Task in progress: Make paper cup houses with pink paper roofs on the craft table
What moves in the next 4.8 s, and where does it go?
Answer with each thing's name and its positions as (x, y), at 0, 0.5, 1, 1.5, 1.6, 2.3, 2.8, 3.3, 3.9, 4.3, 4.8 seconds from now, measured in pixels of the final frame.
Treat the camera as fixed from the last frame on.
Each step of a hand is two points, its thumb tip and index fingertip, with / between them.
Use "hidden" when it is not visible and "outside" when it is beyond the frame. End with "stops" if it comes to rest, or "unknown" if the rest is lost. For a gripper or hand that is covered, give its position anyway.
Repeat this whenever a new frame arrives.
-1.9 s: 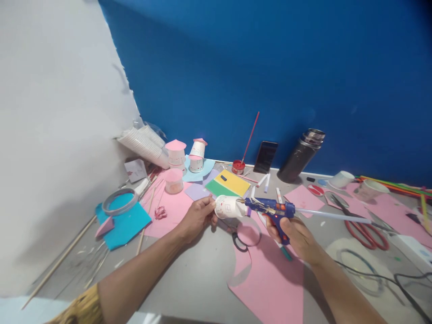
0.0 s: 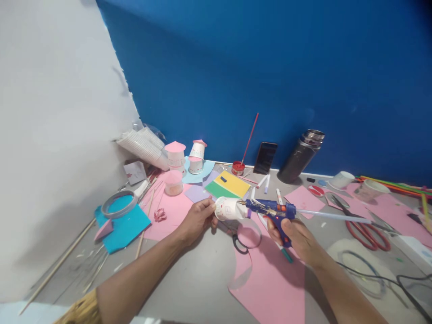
right hand: (281, 219)/(268, 231) (279, 222)/(268, 236) (280, 223)/(269, 237) (281, 224)/(276, 241) (281, 224)/(276, 241) (281, 224)/(276, 242) (282, 223)/(277, 241) (283, 222)/(276, 240) (287, 215)/(280, 230) (287, 217)/(279, 233) (286, 217)/(276, 233)

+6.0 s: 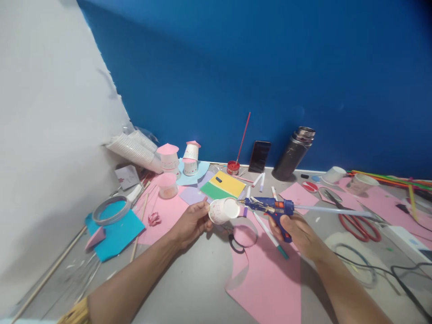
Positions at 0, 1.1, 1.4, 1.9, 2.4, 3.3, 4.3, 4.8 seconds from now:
white paper cup: (223, 211) (221, 208) (221, 208) (225, 214) (219, 204) stops
blue hot glue gun: (275, 208) (275, 209) (277, 208) (275, 200) (317, 215) (309, 216) stops
pink paper cone roof: (245, 233) (245, 233) (245, 233) (245, 233) (245, 233) (244, 236) (242, 232) (247, 224)
left hand: (212, 205)/(208, 216) (212, 204)/(210, 209) (212, 204)/(210, 210) (214, 207)/(211, 218) (209, 202)/(208, 207) stops
right hand: (280, 214)/(276, 235) (279, 215)/(274, 233) (281, 214)/(275, 233) (276, 206)/(270, 216) (324, 221)/(319, 216) (248, 246)/(238, 220) (243, 244)/(237, 219) (259, 230)/(247, 219)

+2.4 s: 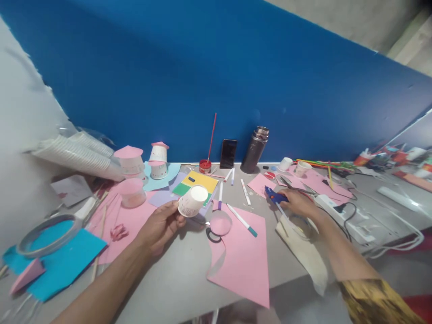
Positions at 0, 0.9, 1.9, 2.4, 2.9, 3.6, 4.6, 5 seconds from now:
white paper cup: (193, 202) (193, 200) (193, 200) (195, 201) (201, 206) (199, 208) (200, 212) (200, 212)
pink paper cone roof: (220, 222) (219, 226) (217, 222) (221, 214) (212, 191) (206, 195) (205, 201) (205, 201)
left hand: (183, 201)/(183, 207) (183, 202)/(181, 205) (183, 201)/(183, 206) (184, 202)/(184, 205) (190, 207)/(190, 212) (190, 207)/(189, 213) (192, 209)/(192, 217) (192, 209)/(191, 217)
right hand: (281, 200)/(277, 197) (225, 235)/(213, 214) (220, 234)/(213, 213) (232, 218)/(221, 211) (224, 192)/(212, 177) (211, 205)/(208, 187) (212, 197)/(206, 193) (213, 198)/(206, 188)

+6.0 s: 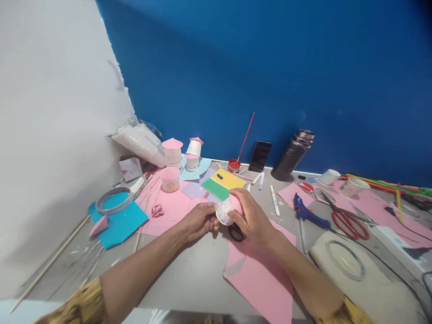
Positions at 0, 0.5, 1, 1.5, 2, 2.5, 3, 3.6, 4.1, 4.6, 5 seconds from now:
white paper cup: (225, 212) (225, 210) (225, 210) (230, 212) (222, 226) (222, 224) (223, 217) (223, 212) (229, 202) (232, 211) (230, 211)
pink paper cone roof: (236, 204) (230, 197) (222, 195) (224, 195) (215, 210) (215, 205) (216, 200) (218, 196) (224, 187) (222, 199) (242, 204)
left hand: (220, 206)/(219, 214) (219, 203)/(221, 209) (222, 208)/(223, 209) (212, 200)/(212, 185) (223, 209)/(229, 201) (221, 204)/(227, 205) unknown
right hand: (229, 211)/(228, 193) (237, 208)/(243, 182) (224, 221)/(224, 204) (237, 212)/(239, 218) (233, 224)/(230, 226) (234, 222)/(230, 225) (235, 218)/(233, 222) (237, 217)/(234, 221) (241, 210)/(235, 213) (234, 206)/(231, 194) (260, 192)/(252, 182)

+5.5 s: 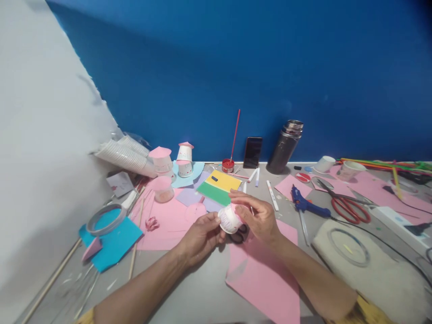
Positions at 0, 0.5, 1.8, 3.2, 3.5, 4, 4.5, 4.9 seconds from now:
white paper cup: (229, 220) (230, 221) (226, 229) (218, 211) (211, 203) (226, 213) (223, 220) (230, 206)
pink paper cone roof: (238, 212) (238, 214) (226, 215) (210, 199) (204, 189) (216, 199) (211, 207) (217, 196)
left hand: (224, 218)/(223, 224) (226, 219)/(224, 226) (222, 217)/(223, 219) (221, 218)/(220, 207) (209, 206)/(218, 207) (210, 207)/(214, 202) (207, 202)/(212, 199) (205, 201)/(210, 199)
right hand: (236, 207)/(231, 204) (234, 211)/(230, 205) (236, 211)/(228, 203) (226, 218)/(218, 222) (225, 216)/(229, 219) (240, 212)/(233, 216) (235, 217)/(235, 227) (232, 214)/(235, 221)

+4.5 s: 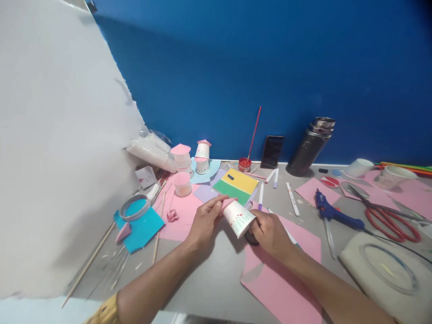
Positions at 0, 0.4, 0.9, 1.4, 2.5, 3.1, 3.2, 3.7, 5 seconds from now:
white paper cup: (239, 219) (247, 206) (242, 206) (217, 185) (205, 155) (197, 158) (200, 158) (201, 159) (205, 174)
pink paper cone roof: (227, 204) (234, 195) (237, 188) (212, 172) (201, 143) (190, 147) (193, 147) (195, 149) (203, 166)
black-handled scissors: (250, 236) (250, 236) (250, 236) (250, 236) (250, 236) (244, 228) stops
yellow paper sheet: (242, 181) (242, 181) (242, 181) (242, 181) (242, 181) (237, 177) (237, 177) (231, 178) (230, 176)
green paper sheet: (231, 192) (231, 192) (231, 192) (231, 192) (231, 192) (220, 180) (221, 182) (221, 189) (225, 190)
small dark blue cutter: (231, 176) (231, 176) (231, 176) (231, 176) (231, 176) (227, 173) (226, 173) (221, 178) (219, 175)
left hand: (225, 200)/(229, 197) (222, 198)/(227, 197) (240, 218)/(243, 208) (223, 193)/(218, 182) (210, 159)/(206, 157) (203, 160)/(200, 158) (205, 161)/(201, 159) (206, 163)/(203, 163) (212, 176)/(197, 163)
right hand: (252, 217)/(251, 227) (249, 214)/(252, 221) (248, 212)/(247, 222) (249, 212)/(241, 205) (249, 211)/(242, 211) (225, 204)/(231, 198) (230, 203)/(233, 200) (243, 202)/(238, 203) (255, 204)/(249, 206)

